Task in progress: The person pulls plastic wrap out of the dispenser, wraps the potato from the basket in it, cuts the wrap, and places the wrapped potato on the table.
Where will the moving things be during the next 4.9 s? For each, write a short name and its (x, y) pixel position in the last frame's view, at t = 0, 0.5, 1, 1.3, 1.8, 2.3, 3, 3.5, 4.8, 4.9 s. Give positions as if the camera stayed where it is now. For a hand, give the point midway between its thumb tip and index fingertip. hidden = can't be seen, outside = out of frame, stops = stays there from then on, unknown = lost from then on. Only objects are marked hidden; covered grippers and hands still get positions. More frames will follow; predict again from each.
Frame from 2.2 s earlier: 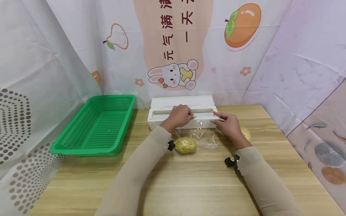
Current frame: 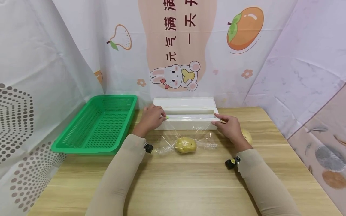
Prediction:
small green slide cutter: (167, 118) (161, 118) (157, 118) (156, 118) (152, 118) stops
left hand: (165, 118) (158, 119) (154, 118) (152, 118) (149, 118) (149, 117) (155, 121) (154, 120) (154, 129) (154, 131)
right hand: (213, 118) (213, 118) (214, 118) (214, 118) (213, 118) (214, 118) (213, 120) (213, 120) (217, 134) (218, 137)

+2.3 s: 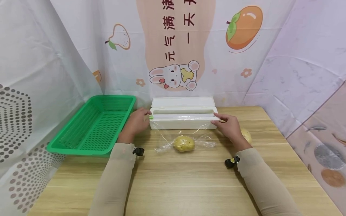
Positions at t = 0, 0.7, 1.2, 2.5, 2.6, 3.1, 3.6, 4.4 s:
sheet of clear plastic wrap: (184, 134) (184, 133) (183, 133) (184, 139) (184, 140) (185, 143) (185, 145) (184, 142)
left hand: (148, 117) (154, 120) (154, 120) (154, 128) (153, 131) (152, 141) (152, 145) (154, 141)
right hand: (213, 118) (213, 119) (213, 119) (216, 134) (217, 136) (220, 148) (217, 153) (218, 141)

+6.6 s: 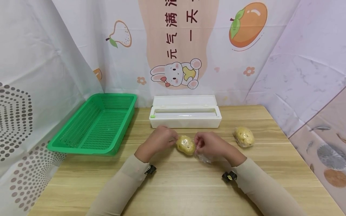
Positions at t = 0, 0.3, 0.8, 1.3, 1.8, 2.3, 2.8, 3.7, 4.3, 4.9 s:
yellow potato: (185, 145) (185, 146) (185, 147) (188, 151) (189, 158) (192, 158) (193, 157) (190, 156) (189, 158) (187, 159)
sheet of clear plastic wrap: (187, 146) (187, 148) (187, 148) (188, 153) (190, 160) (192, 160) (193, 159) (190, 157) (189, 158) (187, 156)
left hand: (175, 142) (176, 139) (178, 141) (184, 146) (186, 152) (182, 159) (190, 178) (188, 173) (185, 167) (182, 158)
right hand: (196, 151) (193, 153) (193, 153) (195, 160) (197, 167) (201, 166) (204, 183) (194, 179) (194, 166) (190, 160)

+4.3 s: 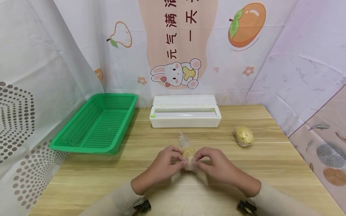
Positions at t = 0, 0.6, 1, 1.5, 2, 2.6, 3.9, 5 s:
left hand: (185, 166) (182, 157) (182, 156) (182, 156) (183, 155) (183, 153) (183, 162) (183, 167)
right hand: (194, 165) (189, 159) (191, 155) (192, 156) (190, 153) (190, 154) (189, 150) (189, 155)

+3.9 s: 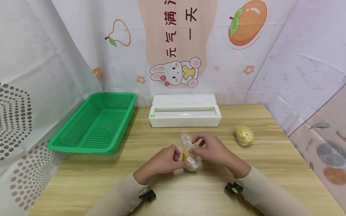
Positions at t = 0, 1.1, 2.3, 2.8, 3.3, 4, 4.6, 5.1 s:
yellow potato: (192, 160) (192, 157) (189, 153) (190, 152) (187, 149) (187, 149) (188, 152) (188, 154)
sheet of clear plastic wrap: (191, 158) (192, 159) (191, 155) (190, 154) (188, 152) (187, 149) (188, 150) (188, 152)
left hand: (183, 162) (183, 167) (183, 144) (185, 146) (182, 142) (183, 144) (187, 148) (186, 149)
right hand: (189, 149) (189, 155) (189, 145) (193, 140) (192, 164) (189, 156) (189, 151) (189, 151)

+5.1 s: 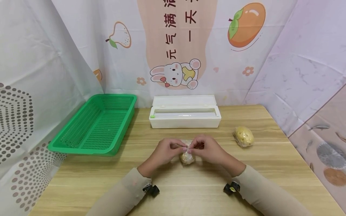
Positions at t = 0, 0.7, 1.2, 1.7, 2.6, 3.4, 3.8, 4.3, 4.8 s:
yellow potato: (188, 155) (187, 156) (187, 155) (186, 155) (186, 154) (187, 152) (188, 146) (186, 144) (187, 148)
sheet of clear plastic wrap: (188, 153) (187, 153) (187, 154) (186, 153) (186, 153) (187, 151) (188, 145) (186, 143) (187, 148)
left hand: (186, 150) (184, 148) (185, 148) (182, 149) (181, 157) (182, 152) (181, 144) (179, 139) (180, 148)
right hand: (189, 152) (189, 146) (190, 147) (189, 146) (190, 153) (190, 152) (193, 143) (191, 144) (191, 149)

